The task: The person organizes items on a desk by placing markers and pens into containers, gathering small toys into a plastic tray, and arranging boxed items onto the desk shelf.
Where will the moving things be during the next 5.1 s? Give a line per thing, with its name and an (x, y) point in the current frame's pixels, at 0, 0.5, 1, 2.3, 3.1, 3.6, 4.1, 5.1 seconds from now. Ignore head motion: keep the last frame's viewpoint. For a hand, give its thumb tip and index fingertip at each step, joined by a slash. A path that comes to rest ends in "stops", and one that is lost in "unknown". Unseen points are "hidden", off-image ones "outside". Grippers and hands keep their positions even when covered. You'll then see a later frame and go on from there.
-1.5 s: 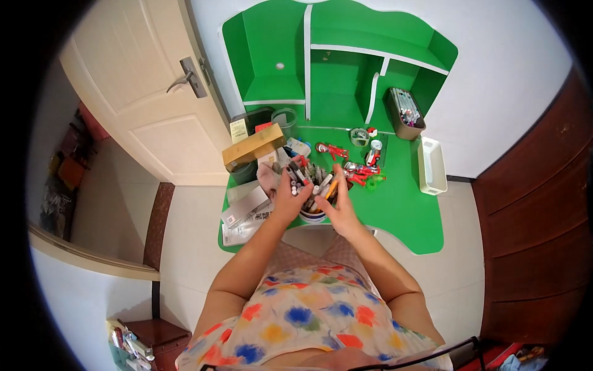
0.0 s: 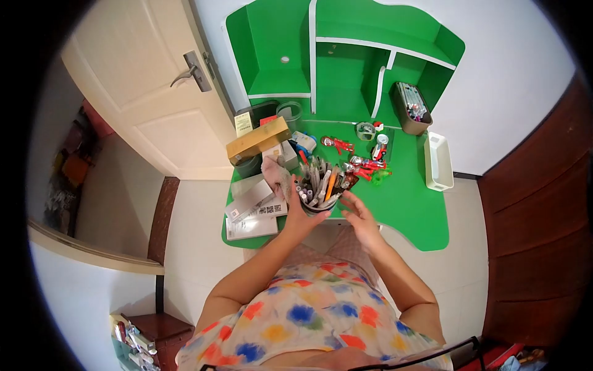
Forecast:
white and blue pen cup: (318, 198) (323, 171) (279, 78) (296, 71) stops
white plastic tray: (438, 161) (438, 161) (438, 161) (438, 161) (439, 161) (402, 164) (373, 202) (375, 196)
left hand: (329, 213)/(295, 175) (339, 192)/(311, 146) (288, 95)/(268, 65) (300, 80)/(283, 69) (372, 200)/(372, 190) (346, 206)/(330, 175) (351, 224)/(350, 185) (345, 170)/(348, 160)
right hand: (342, 213)/(343, 192) (343, 206)/(351, 172) (286, 102)/(300, 76) (300, 82)/(304, 82) (428, 190)/(437, 179) (419, 201)/(425, 200) (404, 219)/(410, 215) (372, 172)/(371, 162)

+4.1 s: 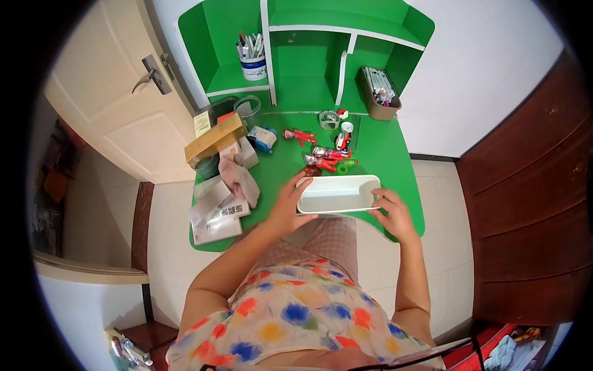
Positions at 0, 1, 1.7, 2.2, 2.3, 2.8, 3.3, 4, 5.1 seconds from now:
red and silver action figure: (320, 162) (319, 160) (327, 180) (325, 195) (325, 195) (320, 192) (320, 192) (320, 192) hidden
red, blue and silver action figure: (330, 153) (328, 150) (357, 161) (348, 187) (349, 186) (353, 180) stops
slim red action figure: (298, 135) (298, 135) (298, 135) (298, 135) (298, 135) (310, 130) (310, 132) (322, 162) (348, 194)
bright green plastic toy: (347, 166) (347, 166) (347, 166) (347, 166) (347, 166) (347, 166) (347, 166) (345, 161) (357, 183)
left hand: (315, 219)/(310, 179) (308, 163)/(310, 151) (312, 189)/(315, 176) (316, 197)/(317, 194) (316, 195)/(317, 194) (303, 143)/(305, 135) (303, 134)/(306, 129) (323, 174)/(318, 153) (344, 202)/(340, 189)
right hand: (371, 211)/(378, 207) (336, 162)/(334, 152) (362, 176)/(366, 166) (358, 197)/(356, 190) (355, 193)/(353, 187) (357, 162)/(358, 160) (346, 152)/(345, 150) (355, 166)/(350, 151) (371, 190)/(370, 178)

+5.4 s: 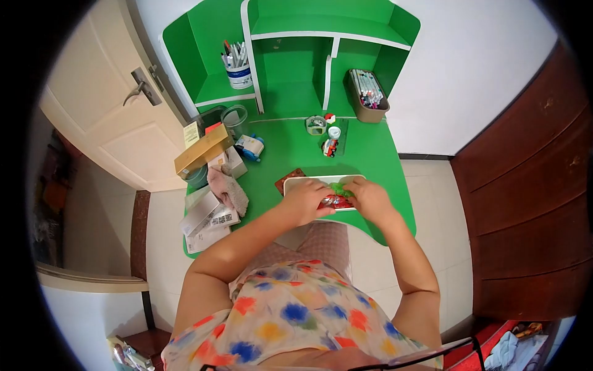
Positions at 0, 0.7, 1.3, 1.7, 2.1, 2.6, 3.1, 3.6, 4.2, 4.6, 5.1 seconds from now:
brown patterned toy bus: (288, 179) (288, 179) (293, 173) (311, 174) (313, 190) (299, 186) (293, 193) (305, 189) stops
red and white toy car: (330, 147) (330, 147) (330, 153) (341, 172) (334, 191) (302, 197) (294, 205) stops
small white jar with blue base: (334, 133) (334, 133) (334, 133) (334, 133) (334, 133) (334, 133) (334, 133) (334, 133) (334, 134) (330, 151) (371, 181)
small silver toy: (316, 122) (316, 122) (316, 122) (316, 122) (316, 122) (316, 122) (316, 122) (316, 122) (320, 125) (316, 134) (321, 165)
left hand: (331, 212)/(331, 194) (286, 175)/(286, 165) (287, 181)/(282, 171) (302, 179)/(302, 171) (305, 188)/(307, 177) (294, 187)/(298, 179) (293, 189)/(294, 184) (299, 145)/(300, 142) (314, 128)/(320, 122) (311, 138)/(315, 129) (319, 172)/(327, 157)
right hand: (351, 200)/(346, 189) (340, 157)/(338, 143) (336, 153)/(333, 144) (347, 180)/(355, 173) (340, 201)/(349, 194) (313, 206)/(319, 201) (307, 210)/(308, 205) (343, 154)/(345, 148) (337, 146)/(334, 133) (334, 159)/(335, 149) (366, 189)/(373, 168)

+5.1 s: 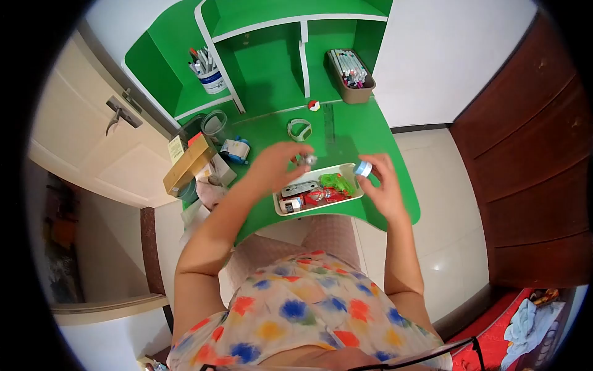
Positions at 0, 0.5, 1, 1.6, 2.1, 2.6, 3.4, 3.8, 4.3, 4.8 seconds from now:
small white jar with blue base: (363, 169) (352, 175) stops
small silver toy: (307, 160) (339, 194) stops
pale wristwatch: (298, 130) (298, 130) (298, 130) (298, 130) (298, 130) (302, 128) (294, 140) (302, 181) (300, 189) (293, 193)
red and white toy ball: (313, 106) (313, 106) (313, 106) (313, 106) (313, 106) (313, 105) (323, 120) (340, 150) (328, 173) (324, 168)
left hand: (306, 169)/(311, 151) (335, 195)/(347, 188) (344, 199)/(344, 197) (339, 201)/(341, 191) (327, 187)/(326, 183) (300, 141)/(301, 131) (292, 154)/(291, 146) (294, 196)/(297, 184) (292, 198)/(294, 188) (302, 203)/(307, 176)
right hand: (358, 179)/(363, 155) (356, 185)/(360, 171) (357, 185)/(356, 180) (357, 186)/(356, 182) (358, 175)/(357, 170) (321, 122)/(310, 113) (325, 125)/(319, 118) (341, 159)/(333, 143) (330, 181)/(324, 167) (327, 177)/(319, 162)

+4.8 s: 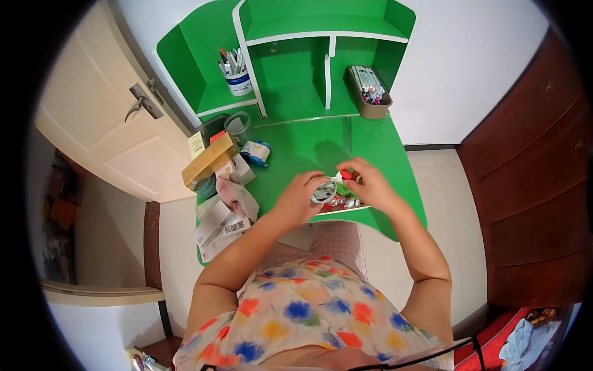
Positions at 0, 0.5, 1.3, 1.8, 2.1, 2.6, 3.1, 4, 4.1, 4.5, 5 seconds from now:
pale wristwatch: (322, 191) (318, 195) (316, 192) (305, 189) stops
red and white toy ball: (344, 175) (319, 188) (314, 196) (312, 192) (311, 190) stops
clear plastic ruler: (347, 134) (347, 134) (347, 134) (346, 132) (345, 130) (345, 140) (351, 169) (322, 201) (316, 201) (312, 202) (312, 202)
left hand: (321, 206)/(328, 181) (321, 210)/(320, 168) (323, 204)/(319, 176) (330, 211)/(324, 178) (329, 220)/(324, 182) (320, 210)/(313, 173) (317, 211)/(303, 172) stops
right hand: (347, 183)/(341, 168) (332, 195)/(323, 180) (327, 199)/(323, 190) (347, 151)/(354, 147) (341, 147)/(352, 139) (357, 158)/(362, 151) (362, 187)/(361, 185) (355, 209)/(349, 196) (343, 215)/(335, 200) (336, 204)/(329, 196) (337, 209)/(326, 200)

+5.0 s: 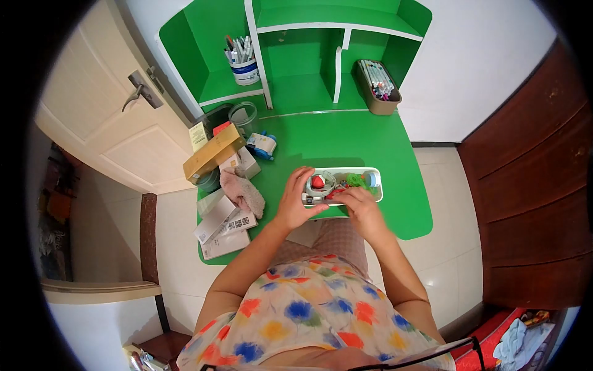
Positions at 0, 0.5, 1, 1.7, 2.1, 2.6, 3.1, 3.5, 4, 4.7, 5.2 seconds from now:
white plastic tray: (341, 187) (341, 187) (344, 186) (361, 162) (364, 134) (357, 102) (353, 82) stops
pink cloth: (242, 192) (242, 192) (242, 192) (242, 192) (242, 192) (242, 192) (242, 192) (242, 192) (242, 192) (257, 197) (281, 190)
right hand: (348, 207)/(337, 198) (345, 214)/(340, 201) (382, 183)/(384, 172) (377, 194)/(379, 180) (369, 164)/(372, 151) (360, 122)/(361, 121) (360, 103)/(358, 103) (347, 102)/(344, 96) (270, 145)/(264, 138) (253, 197)/(246, 192) (250, 173)/(256, 164)

